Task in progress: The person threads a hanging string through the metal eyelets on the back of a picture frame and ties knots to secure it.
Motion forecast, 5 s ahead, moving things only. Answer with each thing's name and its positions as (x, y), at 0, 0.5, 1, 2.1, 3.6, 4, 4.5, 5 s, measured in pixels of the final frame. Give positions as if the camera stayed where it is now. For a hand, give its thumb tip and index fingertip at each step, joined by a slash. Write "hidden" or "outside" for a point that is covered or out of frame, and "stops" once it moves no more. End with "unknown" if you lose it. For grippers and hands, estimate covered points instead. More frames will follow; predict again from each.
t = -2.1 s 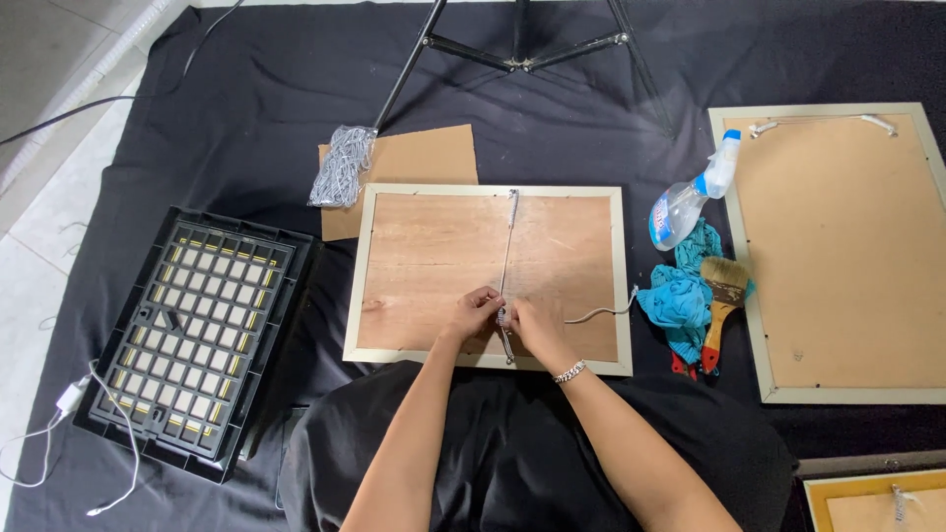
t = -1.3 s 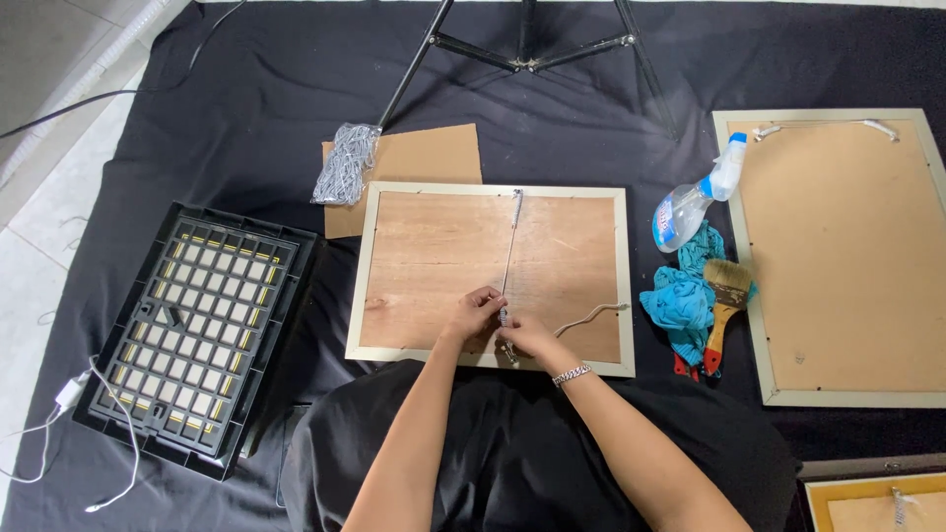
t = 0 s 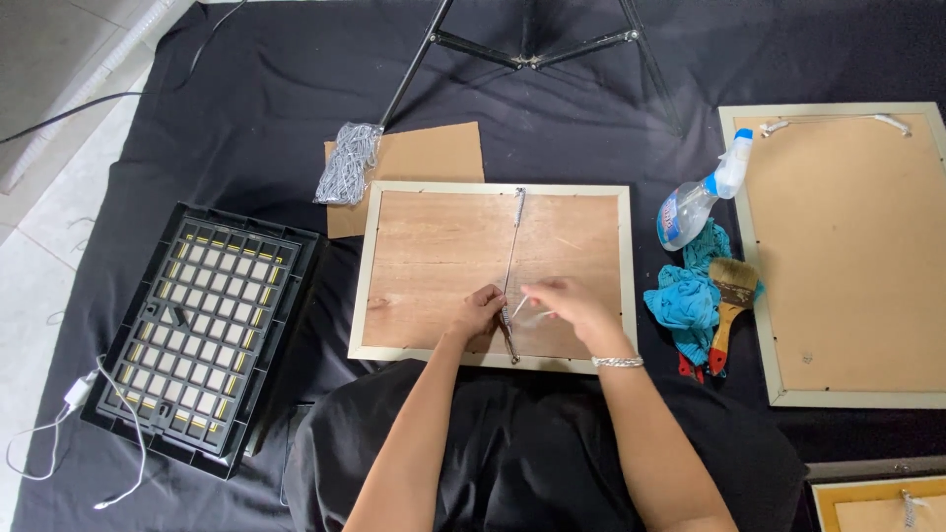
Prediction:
right hand: (521, 287)/(531, 302) (523, 297)/(532, 281) (500, 329)/(512, 320) (504, 329)/(507, 326) (509, 333)/(512, 329) (515, 330)/(517, 331) (502, 332)/(507, 335) (496, 348)/(514, 345)

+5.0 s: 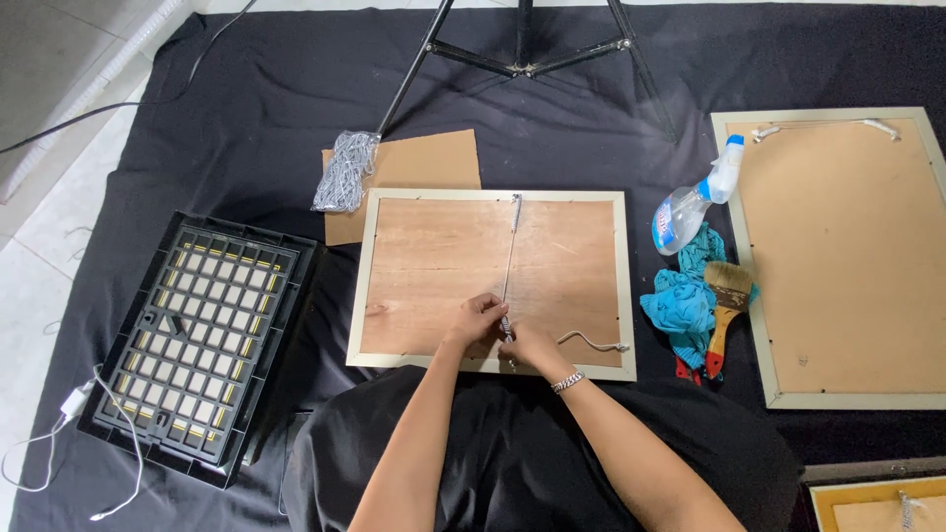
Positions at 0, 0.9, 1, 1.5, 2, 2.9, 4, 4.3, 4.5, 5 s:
left hand: (509, 308)/(508, 310) (512, 319)/(507, 314) (512, 319)/(507, 313) (508, 328)/(507, 315) (506, 327)/(505, 314) (512, 315)/(508, 305) (509, 322)/(503, 317) (513, 322)/(510, 314) (509, 326)/(511, 316) (510, 331)/(509, 324)
right hand: (495, 353)/(512, 349) (507, 344)/(519, 347) (506, 341)/(517, 345) (506, 341)/(519, 343) (501, 334)/(514, 343) (516, 306)/(522, 318) (503, 338)/(510, 336) (510, 335)/(515, 331) (515, 329)/(520, 324) (509, 325)/(514, 321)

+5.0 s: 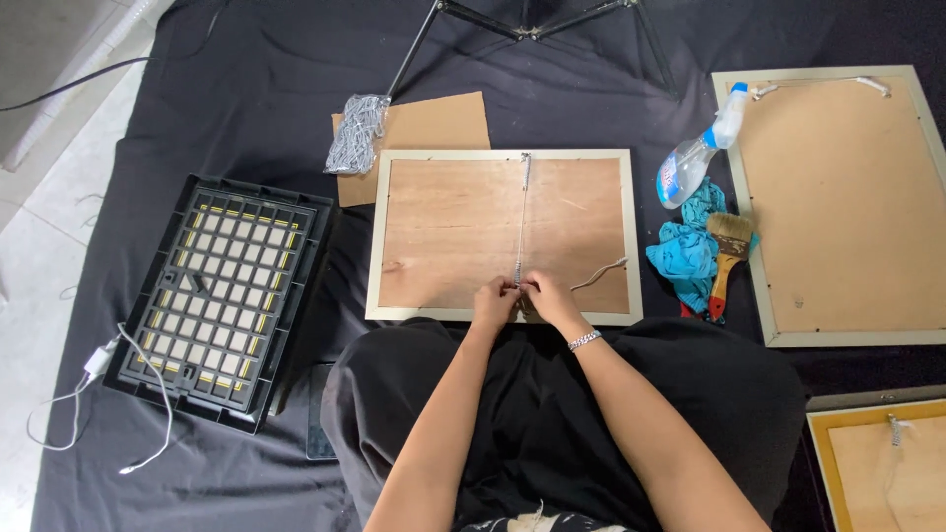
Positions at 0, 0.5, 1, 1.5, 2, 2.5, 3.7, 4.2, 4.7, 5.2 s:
right hand: (520, 287)/(523, 283) (524, 290)/(528, 285) (526, 295)/(526, 291) (523, 292)/(526, 286) (525, 298)/(523, 299) (514, 303)/(522, 303) (566, 250)/(569, 255) (514, 298)/(519, 292) stops

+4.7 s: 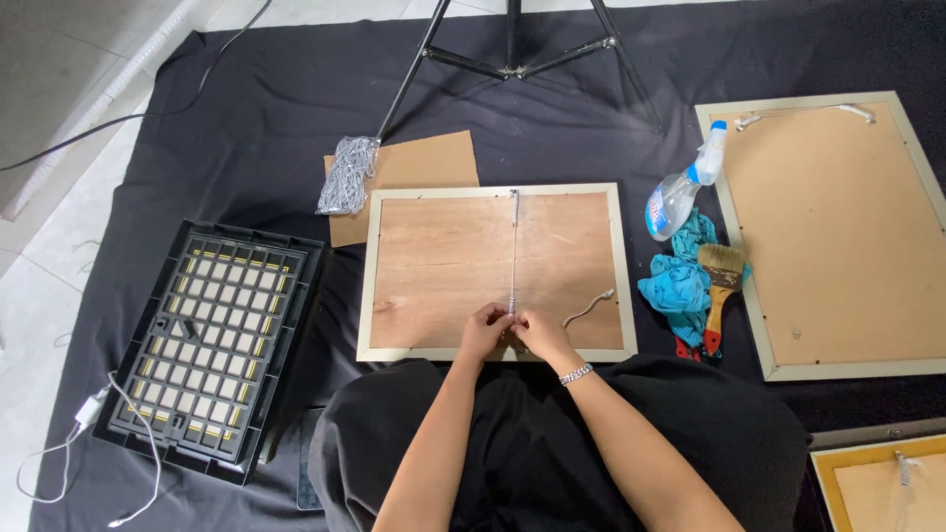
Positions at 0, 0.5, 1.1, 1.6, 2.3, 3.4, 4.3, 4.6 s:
right hand: (511, 331)/(518, 331) (512, 327)/(517, 326) (514, 328)/(517, 325) (515, 327)/(517, 320) (513, 328)/(516, 325) (512, 330)/(520, 332) (570, 290)/(579, 295) (511, 327)/(513, 316)

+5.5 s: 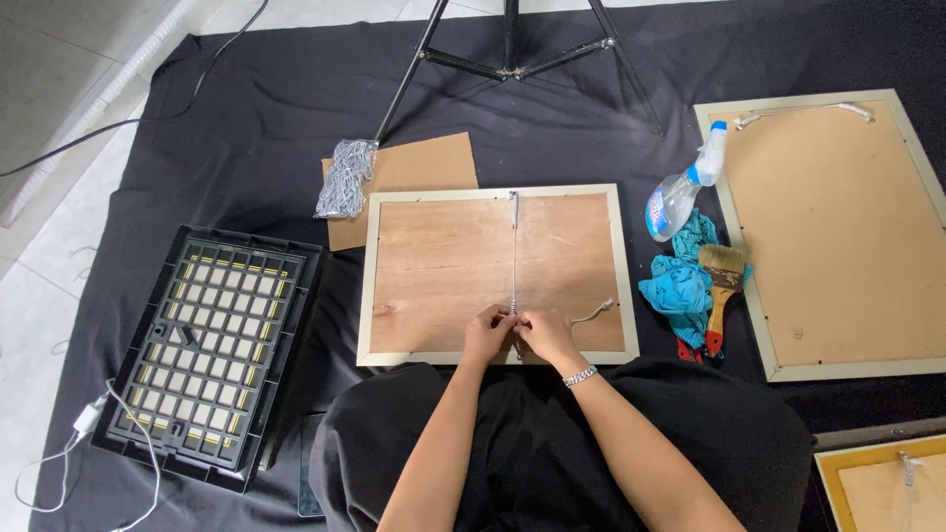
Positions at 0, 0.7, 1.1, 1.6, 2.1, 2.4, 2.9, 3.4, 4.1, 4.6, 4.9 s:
right hand: (519, 333)/(522, 331) (513, 333)/(518, 335) (504, 340)/(516, 337) (514, 332)/(524, 337) (521, 321)/(534, 329) (534, 310)/(541, 295) (516, 337)/(518, 333) stops

